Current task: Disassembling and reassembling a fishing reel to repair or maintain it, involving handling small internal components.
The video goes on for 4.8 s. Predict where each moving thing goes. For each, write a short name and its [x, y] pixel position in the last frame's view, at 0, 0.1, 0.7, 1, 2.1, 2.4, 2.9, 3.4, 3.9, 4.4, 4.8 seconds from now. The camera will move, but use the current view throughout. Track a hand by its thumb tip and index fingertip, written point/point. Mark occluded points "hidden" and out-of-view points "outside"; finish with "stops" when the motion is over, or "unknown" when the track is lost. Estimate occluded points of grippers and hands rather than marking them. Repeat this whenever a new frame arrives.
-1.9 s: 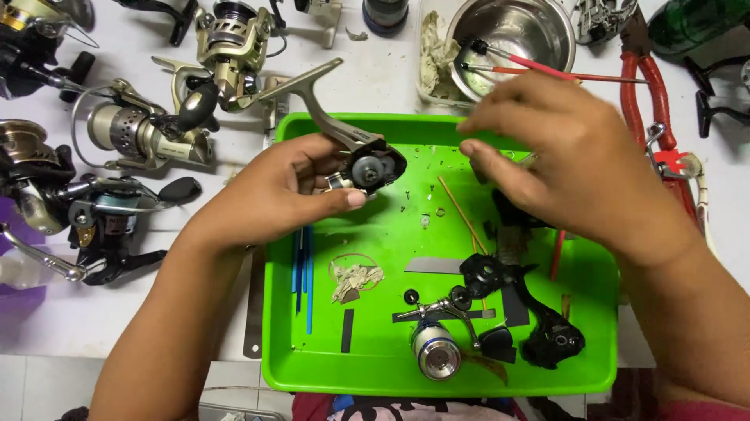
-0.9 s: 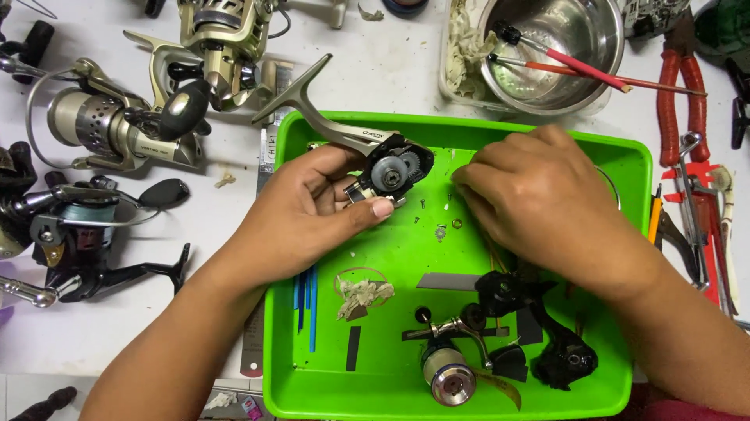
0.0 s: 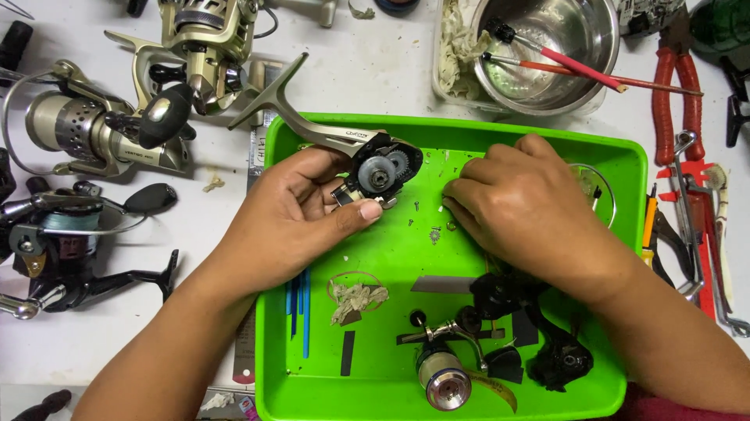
left hand: [376, 209]/[377, 181] [376, 208]/[375, 185] [377, 206]/[357, 195] [378, 206]/[369, 186] [378, 205]/[369, 183] [378, 205]/[360, 193] [377, 206]/[345, 201] [378, 206]/[360, 194] [377, 201]/[366, 184] [378, 201]/[372, 177] [376, 203]/[374, 159]
right hand: [445, 196]/[464, 197] [448, 193]/[468, 204] [444, 206]/[450, 206] [454, 233]/[479, 237] [440, 228]/[433, 214] [424, 226]/[418, 221] [416, 227]/[416, 221] [413, 230]/[411, 228] [434, 216]/[432, 218] [448, 211]/[444, 205] [457, 203]/[444, 188]

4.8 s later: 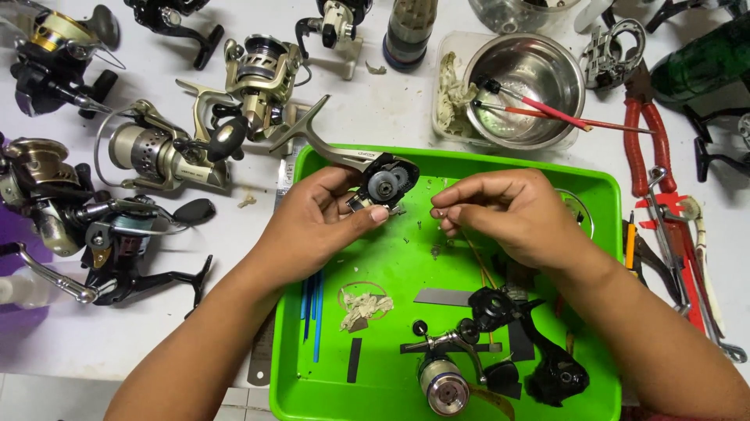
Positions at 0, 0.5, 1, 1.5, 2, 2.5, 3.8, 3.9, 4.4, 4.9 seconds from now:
silver fishing reel body with exposed gears: [373, 170] [358, 159] [358, 161] [370, 168] [383, 187] [393, 204] [369, 179] [369, 180] [377, 180] [377, 179]
yellow-handled screwdriver with orange shaft: [629, 260] [629, 260] [629, 260] [629, 260] [629, 260] [629, 260] [629, 260] [632, 278] [649, 299] [592, 258]
tiny metal screw: hidden hidden [392, 218] [427, 221] [465, 218] [455, 227] hidden hidden hidden hidden
left hand: [382, 215]/[381, 180] [373, 203]/[369, 167] [375, 202]/[373, 170] [370, 214]/[369, 179] [381, 233]/[388, 193] [397, 252]/[407, 207] [374, 222]/[370, 197] [375, 223]/[372, 200] [386, 222]/[376, 198] [388, 221]/[373, 207]
right hand: [451, 218]/[440, 204] [434, 215]/[423, 208] [402, 226]/[412, 235] [438, 225]/[433, 215] [477, 220]/[462, 206] [460, 235]/[461, 222] [653, 208]/[648, 204] [638, 208]/[633, 206] [688, 243]/[684, 230] unknown

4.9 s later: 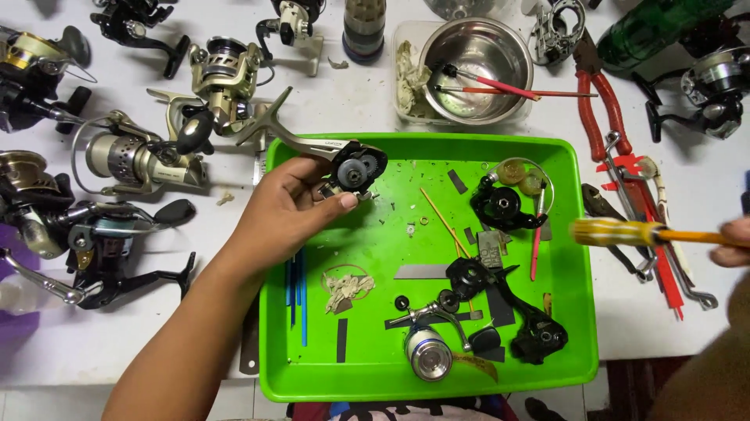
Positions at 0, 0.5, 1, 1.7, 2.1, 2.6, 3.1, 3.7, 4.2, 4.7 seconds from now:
silver fishing reel body with exposed gears: [342, 160] [341, 158] [341, 157] [346, 159] [345, 157] [334, 164] [327, 166] [321, 167] [330, 172] [331, 174]
yellow-handled screwdriver with orange shaft: [552, 217] [446, 154] [457, 148] [462, 152] [458, 154] [447, 157] [447, 161] [421, 166] stops
tiny metal screw: hidden hidden hidden [505, 123] [488, 129] [460, 139] [414, 135] [356, 157] stops
left hand: [356, 198]/[342, 188] [355, 196]/[348, 181] [356, 196]/[351, 177] [358, 199]/[353, 182] [356, 197]/[354, 175] [360, 199]/[353, 139] [354, 192]/[347, 129] [355, 191]/[334, 152] [359, 196]/[344, 135] [360, 197]/[345, 133]

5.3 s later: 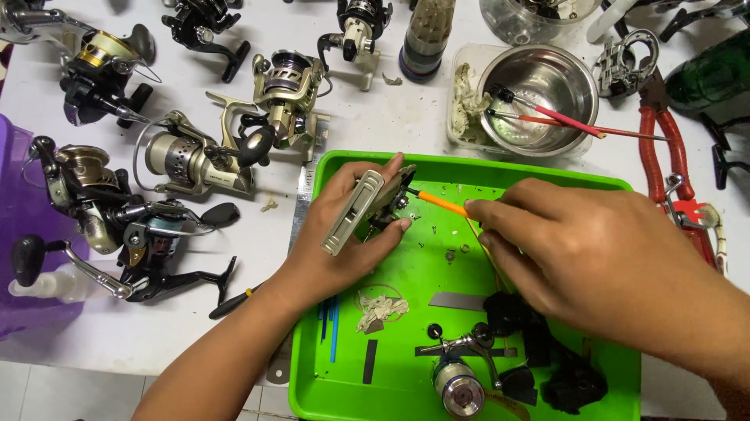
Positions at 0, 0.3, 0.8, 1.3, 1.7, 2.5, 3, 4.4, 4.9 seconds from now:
silver fishing reel body with exposed gears: [380, 196] [376, 193] [373, 189] [369, 187] [365, 185] [369, 187] [367, 186] [370, 186] [376, 194]
yellow-handled screwdriver with orange shaft: [475, 215] [485, 209] [481, 199] [474, 206] [466, 211] [473, 209] [472, 209] [475, 202] [476, 210]
left hand: [405, 222]/[399, 157] [405, 220]/[396, 153] [404, 217]/[395, 150] [401, 213]/[389, 147] stops
right hand: [488, 237]/[479, 210] [488, 224]/[471, 199] [491, 216]/[478, 192] [478, 228]/[471, 199] [473, 233]/[448, 200] [477, 236]/[475, 202] [476, 241]/[480, 196] [482, 219]/[494, 204] [479, 222]/[501, 216]

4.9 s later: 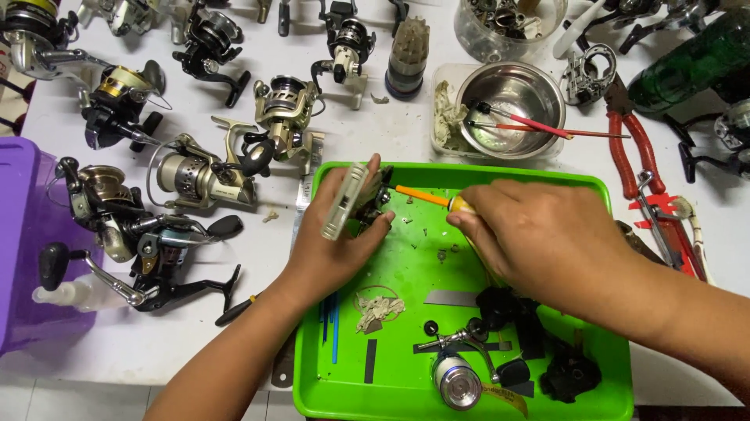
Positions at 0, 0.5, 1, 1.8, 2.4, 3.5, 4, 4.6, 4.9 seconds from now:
yellow-handled screwdriver with orange shaft: [455, 205] [458, 212] [457, 215] [458, 216] [461, 217] [466, 219] [463, 221] stops
left hand: [389, 215]/[373, 156] [390, 219]/[377, 161] [390, 216]/[377, 160] [387, 216]/[378, 163] [392, 217]/[381, 166] [392, 219]/[381, 165] [393, 219]/[382, 164] [395, 221]/[380, 163] [395, 220]/[384, 167]
right hand: [457, 215]/[477, 209] [460, 223]/[482, 219] [456, 232]/[469, 217] [468, 232]/[458, 211] [462, 231]/[462, 209] [466, 229]/[470, 213] [467, 235]/[472, 216] [463, 232]/[462, 214] [467, 240]/[462, 207]

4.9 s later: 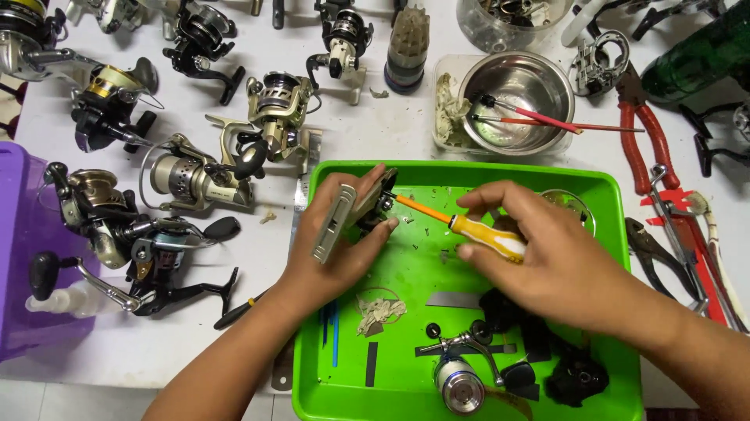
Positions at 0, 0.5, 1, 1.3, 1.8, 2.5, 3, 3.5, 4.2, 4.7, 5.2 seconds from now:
silver fishing reel body with exposed gears: [362, 205] [362, 205] [361, 209] [357, 208] [359, 209] [359, 207] [359, 209] [362, 214] [352, 178] [399, 181] [417, 202]
yellow-handled screwdriver with orange shaft: [458, 223] [459, 215] [454, 221] [451, 220] [452, 220] [454, 217] [446, 221] [452, 225] [683, 210] [664, 251] [647, 252]
left hand: [394, 221]/[381, 167] [392, 221]/[376, 163] [390, 220]/[372, 164] [388, 217]/[367, 159] [390, 219]/[368, 161] [390, 219]/[368, 159] [387, 223]/[370, 165] [388, 224]/[373, 169] [384, 203]/[359, 161] [413, 224]/[406, 191] [416, 240]/[425, 200]
right hand: [467, 243]/[462, 208] [468, 221]/[460, 205] [462, 237]/[454, 216] [463, 241]/[458, 215] [461, 236]/[455, 213] [458, 233]/[450, 206] [454, 239]/[436, 217] [458, 233]/[442, 219] [688, 243]/[694, 192] [659, 277]/[678, 247] [643, 271]/[661, 249]

